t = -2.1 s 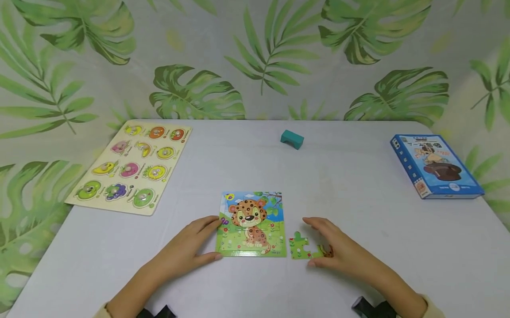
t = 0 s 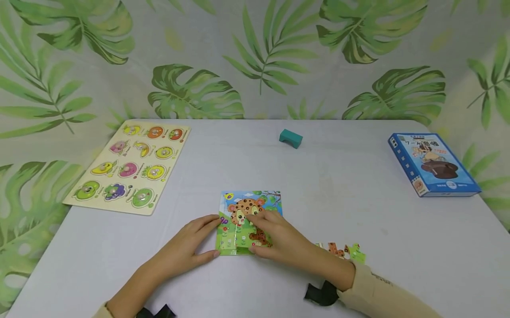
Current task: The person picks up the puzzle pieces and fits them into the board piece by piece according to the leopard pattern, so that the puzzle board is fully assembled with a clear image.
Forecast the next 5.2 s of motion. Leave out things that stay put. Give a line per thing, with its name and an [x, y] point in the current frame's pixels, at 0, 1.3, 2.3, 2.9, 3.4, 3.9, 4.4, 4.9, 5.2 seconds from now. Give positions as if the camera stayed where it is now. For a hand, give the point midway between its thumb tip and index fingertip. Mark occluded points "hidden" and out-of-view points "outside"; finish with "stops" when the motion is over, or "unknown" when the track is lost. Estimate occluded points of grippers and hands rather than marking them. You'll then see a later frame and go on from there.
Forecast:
green grass puzzle piece: [244, 236] [233, 240] stops
puzzle piece with spotted leopard body: [332, 249] [332, 249] [332, 249] [332, 249] [331, 252] [327, 252] [279, 239] [254, 237] [252, 239]
left hand: [225, 233] [228, 245] unknown
right hand: [252, 231] [238, 240] [327, 236] [329, 244] [327, 247] [323, 252] [280, 239] [253, 239] [251, 240]

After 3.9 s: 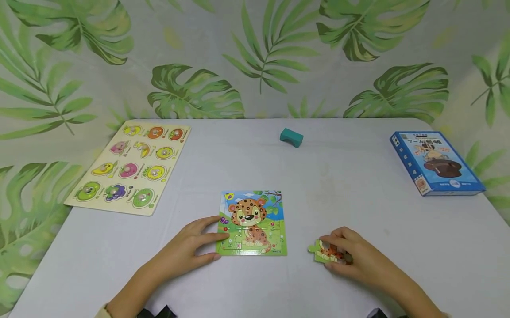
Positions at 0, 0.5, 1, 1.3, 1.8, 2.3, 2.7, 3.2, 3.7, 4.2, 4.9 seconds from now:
puzzle piece with spotted leopard body: [328, 253] [279, 240] [254, 237] stops
green puzzle piece with leopard tail: [356, 256] [356, 256] [356, 256] [356, 256] [356, 256] [356, 256] [356, 256] [356, 256] [356, 259] [339, 253] [274, 239]
right hand: [324, 252] [281, 239] [254, 239] [252, 241] [260, 241] [324, 231] [359, 243] [359, 255] [357, 256] [341, 250] [277, 234]

